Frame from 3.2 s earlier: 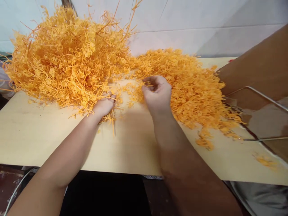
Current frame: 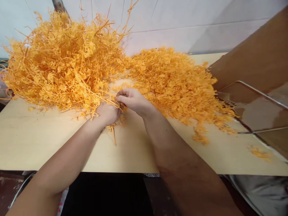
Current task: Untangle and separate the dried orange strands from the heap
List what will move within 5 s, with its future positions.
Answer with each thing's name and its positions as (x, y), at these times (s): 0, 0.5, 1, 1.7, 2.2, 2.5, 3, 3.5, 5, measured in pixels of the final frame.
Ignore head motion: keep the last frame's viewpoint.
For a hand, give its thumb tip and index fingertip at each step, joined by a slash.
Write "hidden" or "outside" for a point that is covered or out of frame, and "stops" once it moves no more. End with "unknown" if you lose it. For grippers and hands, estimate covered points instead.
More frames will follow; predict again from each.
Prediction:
small orange sprig: hidden (126, 96) (118, 94) (112, 97) (118, 99) (151, 84) hidden hidden hidden
left hand: (121, 106)/(119, 105) (124, 103)/(121, 106) (112, 90)/(116, 97) (109, 88)/(114, 96) unknown
right hand: (117, 100)/(118, 99) (125, 92)/(128, 91) (117, 96)/(118, 92) (109, 99)/(114, 99) (114, 97)/(119, 100) (146, 85)/(152, 76) (134, 85)/(133, 83) (121, 92)/(123, 95) (90, 116)/(92, 112)

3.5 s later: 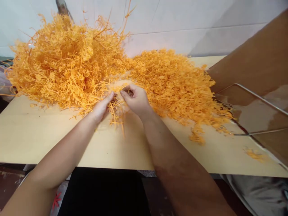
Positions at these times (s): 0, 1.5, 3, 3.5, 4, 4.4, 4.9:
small bunch of orange strands: hidden hidden hidden (92, 128) (82, 125) (88, 126) (94, 141)
right hand: (120, 92)/(122, 94) (90, 114)/(92, 110) (84, 115)/(91, 108) unknown

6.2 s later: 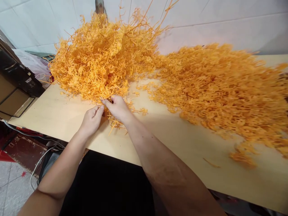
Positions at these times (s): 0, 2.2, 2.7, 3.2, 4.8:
small bunch of orange strands: (103, 113) (91, 117) (101, 102) (98, 106) hidden
left hand: (104, 108)/(104, 117) (96, 112)/(95, 109) (111, 101)/(109, 98) (104, 106)/(103, 106) (201, 91)/(206, 96)
right hand: (102, 101)/(106, 105) (104, 101)/(107, 99) (106, 105)/(105, 98) (108, 96)/(107, 101) (104, 104)/(109, 100)

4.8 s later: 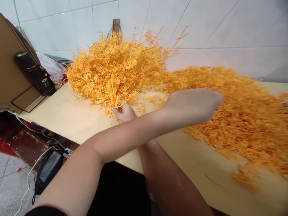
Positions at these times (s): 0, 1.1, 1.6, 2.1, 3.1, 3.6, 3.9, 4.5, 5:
tangled clump of orange strands: hidden hidden hidden hidden (107, 118) (109, 122) (94, 116) (107, 113) (108, 117)
left hand: (208, 108)/(212, 113) (107, 67)/(109, 64) (103, 82)/(105, 83) (101, 111)/(102, 113) (112, 120)/(110, 125) (112, 123)/(114, 130) (99, 121)/(101, 118) (116, 111)/(112, 115) (110, 119)/(107, 121)

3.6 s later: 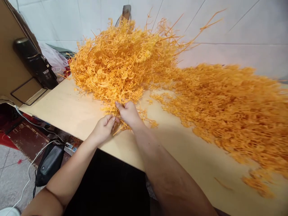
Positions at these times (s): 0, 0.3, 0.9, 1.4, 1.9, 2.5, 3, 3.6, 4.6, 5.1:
tangled clump of orange strands: (114, 119) (100, 111) (113, 109) (114, 113) (100, 122) (107, 109) (102, 108) (151, 104) (139, 101) (151, 103)
left hand: (118, 120)/(119, 127) (105, 117)/(107, 114) (123, 107)/(117, 111) (116, 115)/(112, 118) (101, 116)/(99, 118) (112, 107)/(110, 107) (105, 106)/(105, 107) (151, 100)/(149, 103) (139, 92)/(137, 96) (146, 99)/(151, 96)

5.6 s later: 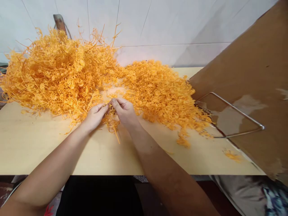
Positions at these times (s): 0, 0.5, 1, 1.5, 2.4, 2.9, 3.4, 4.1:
tangled clump of orange strands: (109, 108) (111, 111) (125, 121) (113, 114) (115, 127) (108, 121) (109, 120) (116, 169)
right hand: (111, 99)/(110, 107) (110, 100)/(113, 110) (125, 96)/(125, 101) (119, 95)/(117, 104) (128, 95)/(130, 100) (118, 96)/(119, 105) (115, 99)/(116, 108) (130, 94)/(130, 99)

